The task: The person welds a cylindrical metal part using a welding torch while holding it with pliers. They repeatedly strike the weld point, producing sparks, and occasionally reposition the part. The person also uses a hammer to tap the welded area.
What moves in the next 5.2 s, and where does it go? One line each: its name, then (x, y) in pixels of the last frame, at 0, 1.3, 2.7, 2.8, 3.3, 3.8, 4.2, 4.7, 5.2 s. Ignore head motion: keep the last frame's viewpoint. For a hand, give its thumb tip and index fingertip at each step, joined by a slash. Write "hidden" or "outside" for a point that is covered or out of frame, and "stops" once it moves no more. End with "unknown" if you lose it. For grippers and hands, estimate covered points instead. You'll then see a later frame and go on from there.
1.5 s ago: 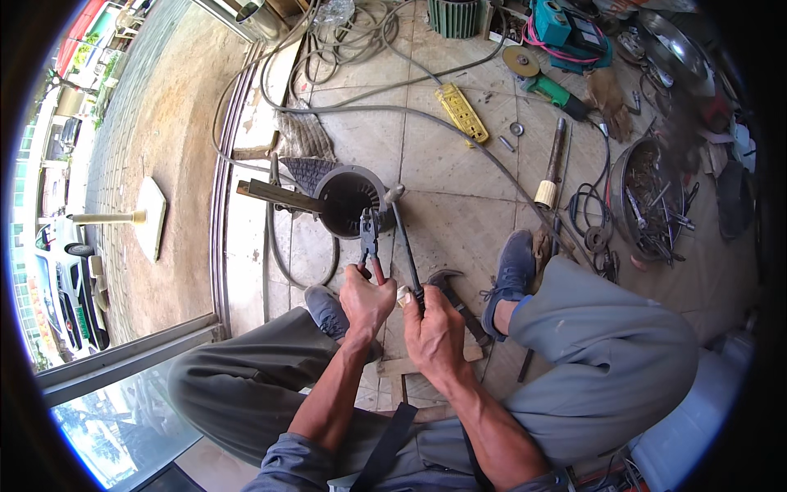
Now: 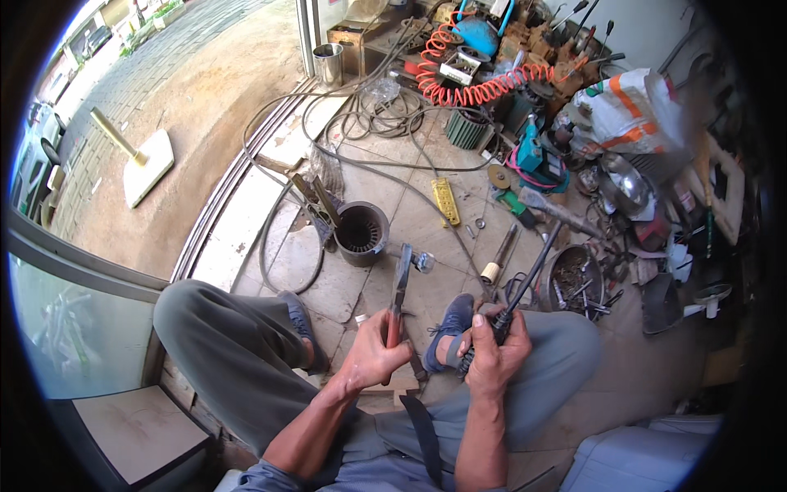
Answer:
red-handled pliers: (400, 290) (409, 315) (398, 307) (398, 306) (412, 322) (413, 327) (416, 323) (419, 326) (405, 307)
chipping hammer with spring handle: (528, 278) (505, 288) (496, 287) stops
small cylindrical metal part: hidden (414, 278) (398, 271) (398, 272) (409, 295) (412, 302) (415, 296) (425, 299) (407, 270)
left hand: (407, 342)/(392, 335) (411, 360)/(391, 351) (410, 364)/(394, 351) (408, 364)/(394, 350) (412, 364)/(411, 346) (415, 367)/(414, 346) (414, 365)/(411, 346) (415, 360)/(407, 345) (413, 359)/(407, 351)
right hand: (479, 314)/(488, 314) (461, 325)/(469, 324) (454, 327)/(462, 326) stops

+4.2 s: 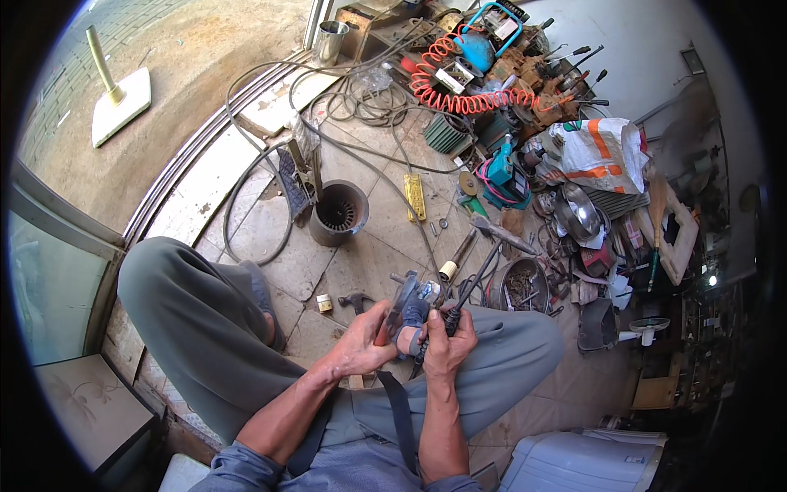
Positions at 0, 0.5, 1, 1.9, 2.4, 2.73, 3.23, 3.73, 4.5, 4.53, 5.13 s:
red-handled pliers: (400, 305) (403, 308) (393, 288) (393, 291) (399, 293) (398, 291) (396, 290) (395, 290) (397, 292) (397, 292) (395, 282)
small cylindrical metal part: (401, 279) (411, 282) (398, 253) (399, 258) (405, 264) (403, 261) (400, 260) (399, 259) (406, 264) (407, 264) (400, 251)
left hand: (394, 346)/(393, 327) (396, 341)/(389, 326) (398, 339)/(390, 332) (398, 340)/(388, 330) (399, 338)/(388, 324) (398, 337)/(387, 324) (397, 336)/(386, 323) (397, 335)/(386, 322) (401, 333)/(381, 318) (402, 333)/(381, 318) (410, 335)/(383, 321)

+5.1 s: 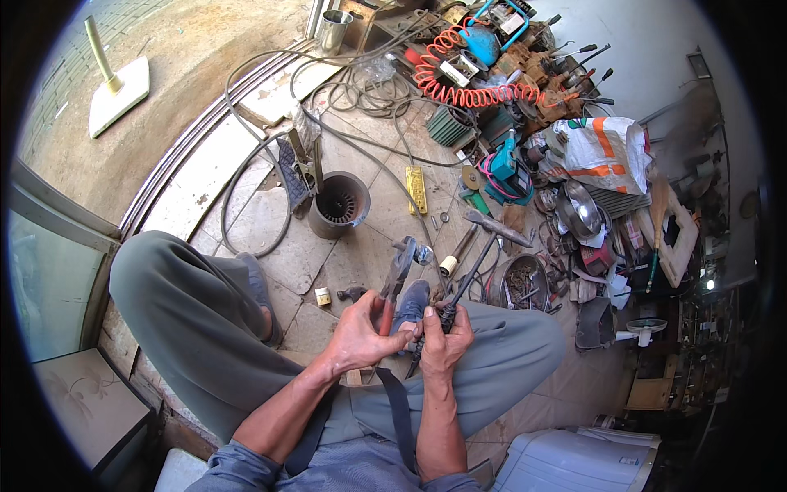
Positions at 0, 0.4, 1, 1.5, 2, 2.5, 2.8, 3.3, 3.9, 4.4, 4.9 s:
red-handled pliers: (396, 278) (397, 274) (397, 271) (402, 274) (396, 268) (376, 259) (390, 262) (383, 264) (370, 248) stops
chipping hammer with spring handle: (472, 272) (471, 270) (471, 273) (467, 273) (445, 272) (440, 270) (441, 271) (413, 274) (405, 256) (382, 249) (381, 246)
small cylindrical metal part: (402, 246) (403, 242) (403, 236) (415, 245) (412, 245) (385, 227) (412, 229) (395, 232) (378, 222) stops
left hand: (411, 333)/(384, 318) (414, 338)/(391, 319) (419, 341)/(392, 317) (410, 333)/(385, 317) (399, 319)/(390, 307) (393, 315)/(380, 287) (384, 312)/(372, 280) (378, 305)/(377, 285) (376, 272)/(373, 266) stops
right hand: (430, 307)/(437, 307) (429, 307)/(436, 307) (430, 308)/(436, 308) (427, 309)/(432, 308) (406, 315)/(413, 313) (401, 314)/(407, 311) (401, 316)/(407, 313) (396, 323)/(401, 321) (391, 297)/(395, 299) (379, 285)/(386, 283) (378, 281)/(384, 281)

